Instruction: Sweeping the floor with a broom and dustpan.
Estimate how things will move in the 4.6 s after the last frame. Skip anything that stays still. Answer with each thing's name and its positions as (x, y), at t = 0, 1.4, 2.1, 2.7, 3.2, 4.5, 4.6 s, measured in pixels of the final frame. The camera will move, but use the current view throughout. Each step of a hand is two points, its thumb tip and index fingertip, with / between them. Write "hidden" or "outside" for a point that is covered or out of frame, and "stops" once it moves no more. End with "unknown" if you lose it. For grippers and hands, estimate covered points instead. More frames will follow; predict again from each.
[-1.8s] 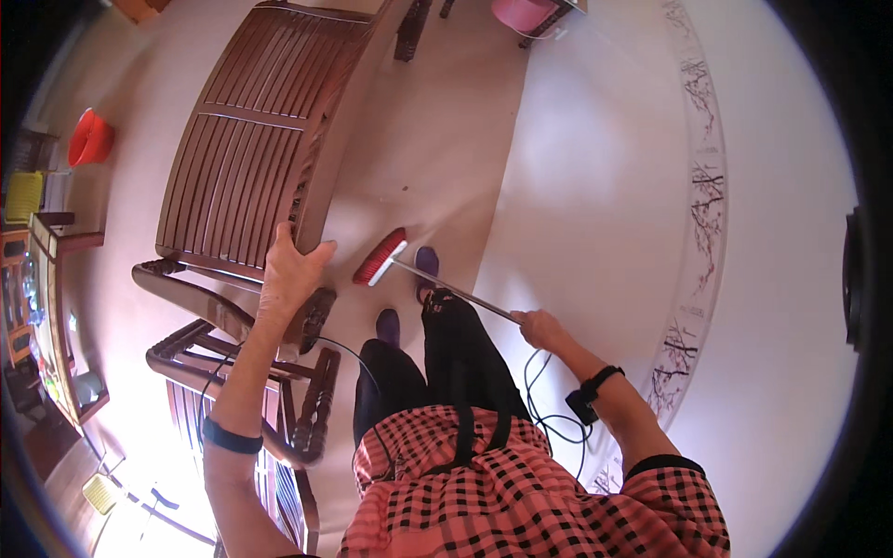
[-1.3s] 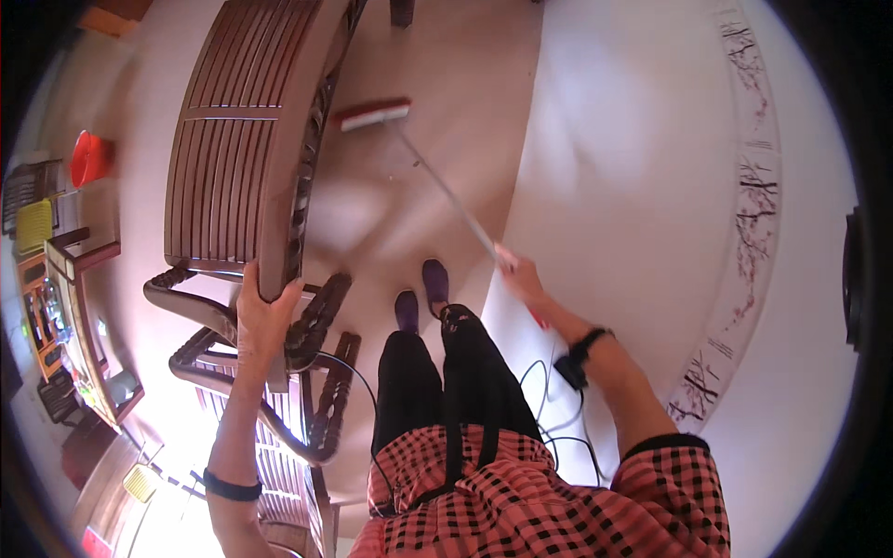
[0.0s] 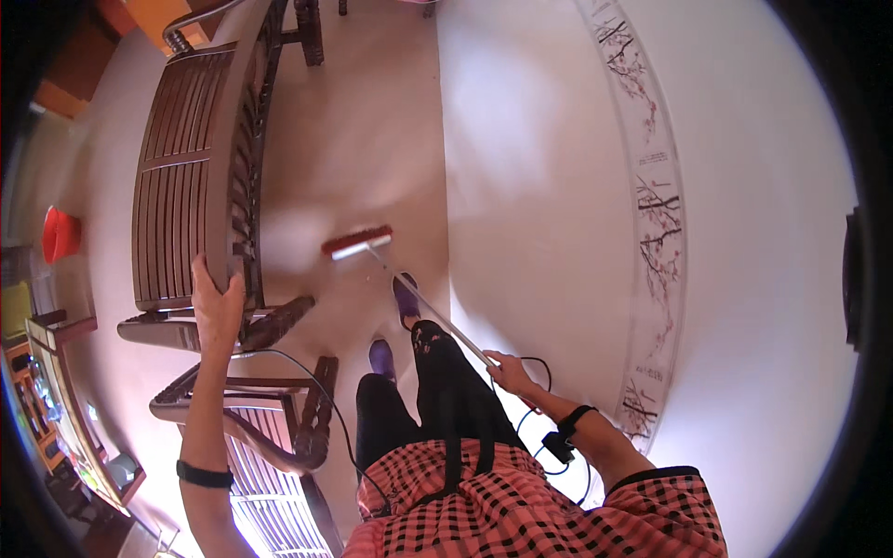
red broom with metal handle: (416, 293) (460, 309) (451, 354) (416, 324) (409, 387) (316, 387) (310, 380)
left hand: (235, 277)/(205, 254) (236, 263)/(209, 243) (231, 255)/(193, 238) (305, 473)/(276, 464) (301, 446)/(279, 438) (331, 490)/(314, 487) (331, 489)/(315, 486)
right hand: (488, 367)/(484, 352) (499, 374)/(507, 381) (497, 428)/(502, 434) (464, 377)/(456, 358) (488, 426)/(474, 410) (399, 406)/(386, 394) (387, 401)/(375, 388)

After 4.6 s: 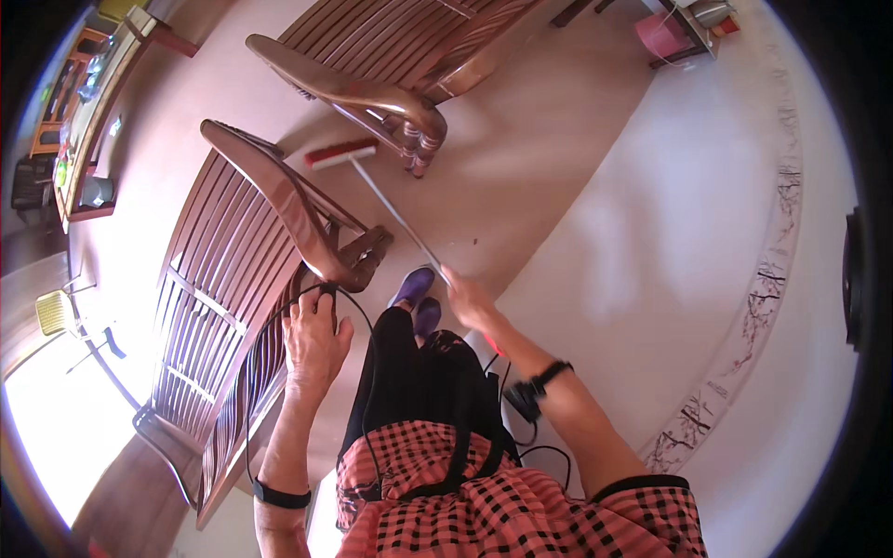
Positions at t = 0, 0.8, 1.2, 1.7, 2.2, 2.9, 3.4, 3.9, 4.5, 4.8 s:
red broom with metal handle: (396, 213) (451, 275) (475, 309) (481, 297) (439, 388) (477, 349) (419, 406) (472, 380) (434, 419) (395, 450)
left hand: (344, 322)/(328, 305) (343, 317)/(325, 302) (349, 315)/(331, 300) (356, 311)/(338, 295) (320, 282)/(294, 257) (345, 405)/(343, 401) (274, 419)/(267, 406) (284, 421)/(277, 408) (279, 395)/(274, 383) (278, 399)/(275, 388)
right hand: (452, 287)/(448, 268) (498, 345)/(497, 325) (522, 381)/(519, 365) (493, 350)/(489, 350) (464, 458)/(466, 443) (465, 390)/(467, 385) (409, 476)/(415, 460) (458, 416)/(463, 408) (425, 451)/(427, 449) (393, 486)/(392, 485)

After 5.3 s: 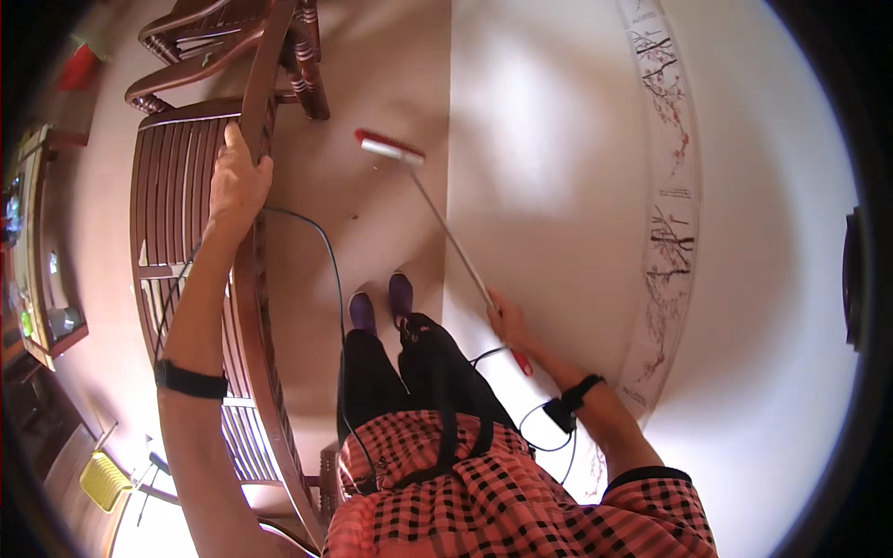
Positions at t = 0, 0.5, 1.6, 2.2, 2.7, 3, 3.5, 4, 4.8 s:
red broom with metal handle: (449, 234) (410, 160) (340, 202) (338, 270) (396, 342) (365, 360) (395, 348) (376, 248) (427, 272)
left hand: (261, 160)/(229, 127) (244, 165)/(221, 138) (250, 246)/(218, 204) (254, 244)/(219, 201) (263, 220)/(227, 182) (260, 217)/(223, 181) (261, 218)/(229, 182) stops
right hand: (492, 308)/(490, 291) (425, 199)/(422, 199) (384, 248)/(378, 233) (377, 297)/(366, 282) (467, 384)/(456, 369) (440, 394)/(423, 381) (466, 392)/(457, 381) (413, 298)/(410, 287) (475, 340)/(473, 332)

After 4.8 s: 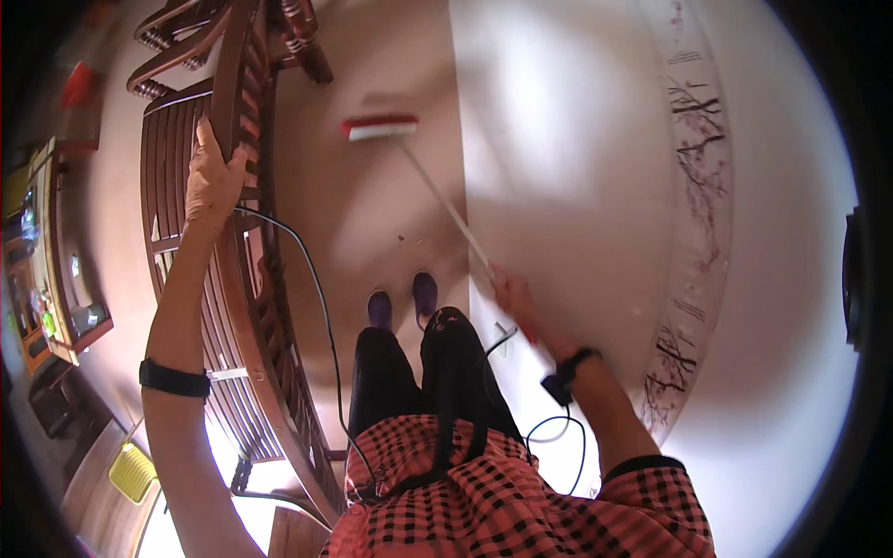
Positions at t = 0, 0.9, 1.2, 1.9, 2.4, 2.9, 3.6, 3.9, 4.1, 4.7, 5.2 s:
red broom with metal handle: (446, 205) (465, 310) (463, 344) (481, 338) (478, 336) (489, 358) (448, 298) (401, 242) (408, 278) (457, 382) (467, 313)
left hand: (248, 140)/(216, 110) (247, 132)/(210, 100) (262, 255)/(211, 221) (263, 314)/(217, 281) (265, 308)/(221, 277) (260, 309)/(218, 278) (264, 310)/(218, 280) (261, 313)/(219, 281) (260, 310)/(218, 279) (271, 332)/(220, 312) (291, 407)/(250, 390)
right hand: (503, 279)/(501, 269) (506, 372)/(504, 355) (516, 411)/(513, 391) (503, 394)/(498, 390) (496, 384)/(495, 385) (509, 427)/(503, 422) (480, 360)/(476, 350) (429, 284)/(425, 268) (445, 329)/(442, 309) (508, 434)/(504, 419) (492, 372)/(495, 358)

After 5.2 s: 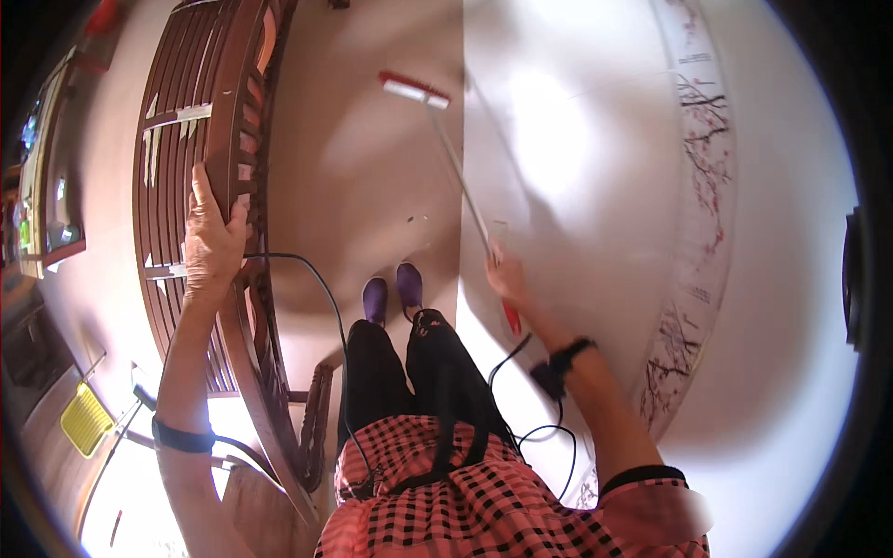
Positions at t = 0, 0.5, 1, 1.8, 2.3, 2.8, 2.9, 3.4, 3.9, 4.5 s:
red broom with metal handle: (463, 183) (461, 158) (473, 313) (457, 258) (442, 320) (437, 302) (431, 258) (357, 145) (333, 215) (335, 257)
left hand: (240, 203)/(200, 165) (236, 200)/(197, 164) (242, 183)/(202, 147) (238, 301)/(199, 271) (250, 291)/(209, 260) (252, 300)/(211, 269) (248, 305)/(208, 277) (225, 331)/(186, 306) (214, 337)/(161, 321) (222, 336)/(172, 316)
right hand: (492, 257)/(494, 242) (488, 213)/(488, 206) (504, 368)/(505, 369) (463, 313)/(464, 312) (478, 380)/(479, 370) (473, 372)/(475, 354) (455, 322)/(456, 304) (362, 180)/(361, 172) (380, 264)/(371, 247) (365, 352)/(367, 327)

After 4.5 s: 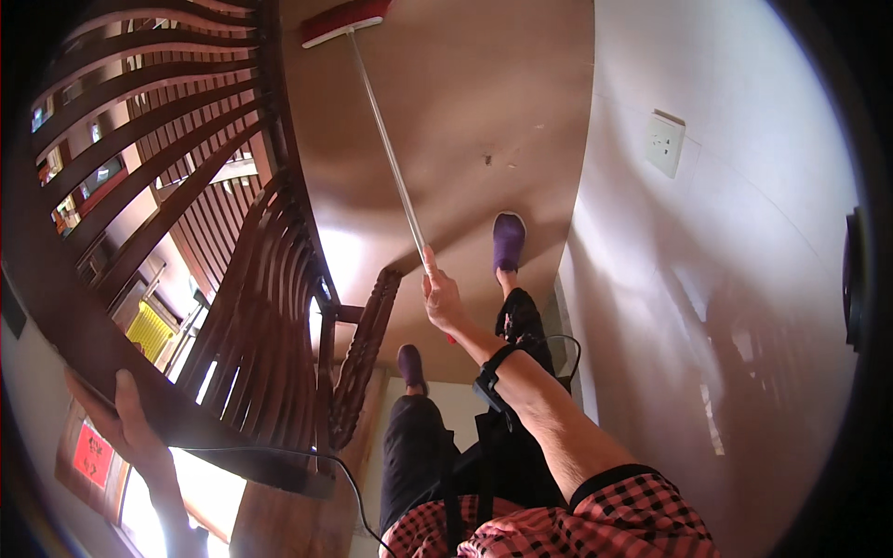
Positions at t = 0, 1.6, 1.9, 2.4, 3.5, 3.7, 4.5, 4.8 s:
red broom with metal handle: (386, 145) (491, 312) (514, 315) (559, 258) (545, 257) (564, 141) (474, 294) (501, 341)
left hand: (116, 375)/(74, 343) (121, 291)/(79, 248) (123, 295)/(82, 246) (125, 284)/(85, 236) (233, 400)/(168, 393) (237, 408)/(170, 406) (231, 407)/(166, 401) (242, 420)/(204, 404)
right hand: (426, 283)/(431, 250) (564, 405)/(560, 384) (566, 427)/(570, 407) (562, 343)/(568, 330) (540, 340)/(555, 310) (544, 202)/(545, 203) (516, 381)/(521, 358) (543, 422)/(543, 401)

